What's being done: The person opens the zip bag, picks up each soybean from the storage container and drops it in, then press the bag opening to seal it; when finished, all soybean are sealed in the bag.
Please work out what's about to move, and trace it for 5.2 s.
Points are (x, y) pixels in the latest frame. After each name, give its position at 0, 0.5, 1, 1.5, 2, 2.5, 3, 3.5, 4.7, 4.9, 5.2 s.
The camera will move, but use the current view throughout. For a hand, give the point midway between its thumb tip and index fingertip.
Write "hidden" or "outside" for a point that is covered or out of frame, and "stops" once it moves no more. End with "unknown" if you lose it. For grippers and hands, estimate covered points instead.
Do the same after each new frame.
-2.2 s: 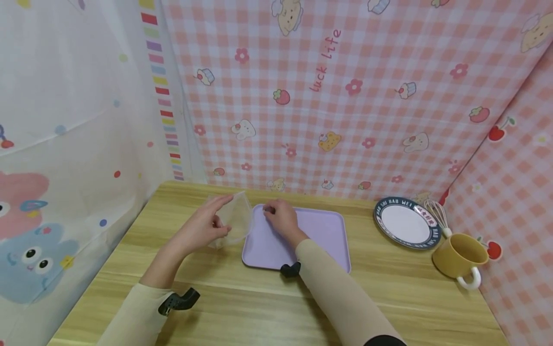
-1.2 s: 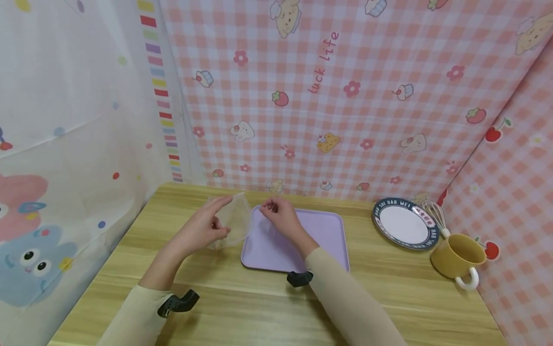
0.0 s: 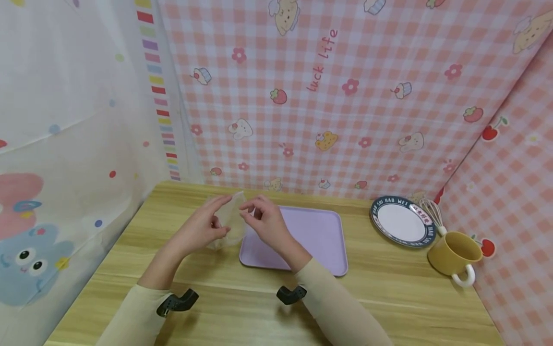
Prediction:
clear plastic zip bag: (230, 222) (231, 222) (227, 226) (229, 227) (260, 225) (278, 235) (288, 243) (288, 242) (287, 248) (285, 250) (289, 252)
left hand: (232, 210) (230, 210) (226, 208) (217, 196) (229, 206) (238, 203) (250, 206) (252, 206) (259, 213) (260, 214) (265, 218)
right hand: (241, 210) (250, 194) (245, 200) (255, 194) (289, 187) (310, 198) (324, 205) (327, 209) (320, 218) (314, 222) (315, 223)

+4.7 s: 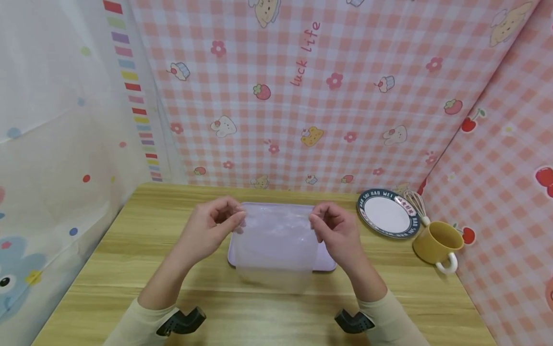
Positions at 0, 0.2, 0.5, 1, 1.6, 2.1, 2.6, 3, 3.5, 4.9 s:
clear plastic zip bag: (275, 248) (273, 250) (277, 252) (278, 253) (280, 255) (279, 257) (279, 259) (278, 259) (275, 258) (278, 252)
left hand: (245, 214) (246, 215) (251, 219) (255, 224) (264, 230) (269, 232) (274, 232) (275, 232) (265, 230) (244, 223)
right hand: (307, 216) (302, 220) (303, 221) (297, 226) (293, 227) (286, 229) (280, 232) (280, 232) (291, 229) (316, 222)

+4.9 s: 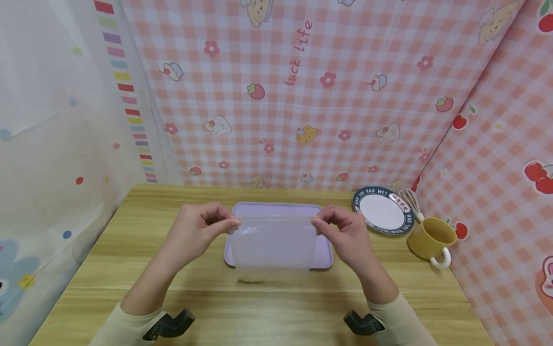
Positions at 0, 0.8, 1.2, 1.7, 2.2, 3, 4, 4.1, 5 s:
clear plastic zip bag: (274, 251) (258, 244) (240, 244) (207, 245) (179, 243) (179, 237) (186, 237) (187, 236) (190, 232)
left hand: (239, 222) (219, 210) (200, 206) (167, 204) (140, 200) (153, 190) (171, 190) (173, 190) (178, 190)
right hand: (311, 220) (300, 211) (283, 208) (250, 208) (221, 207) (213, 196) (218, 194) (219, 193) (223, 192)

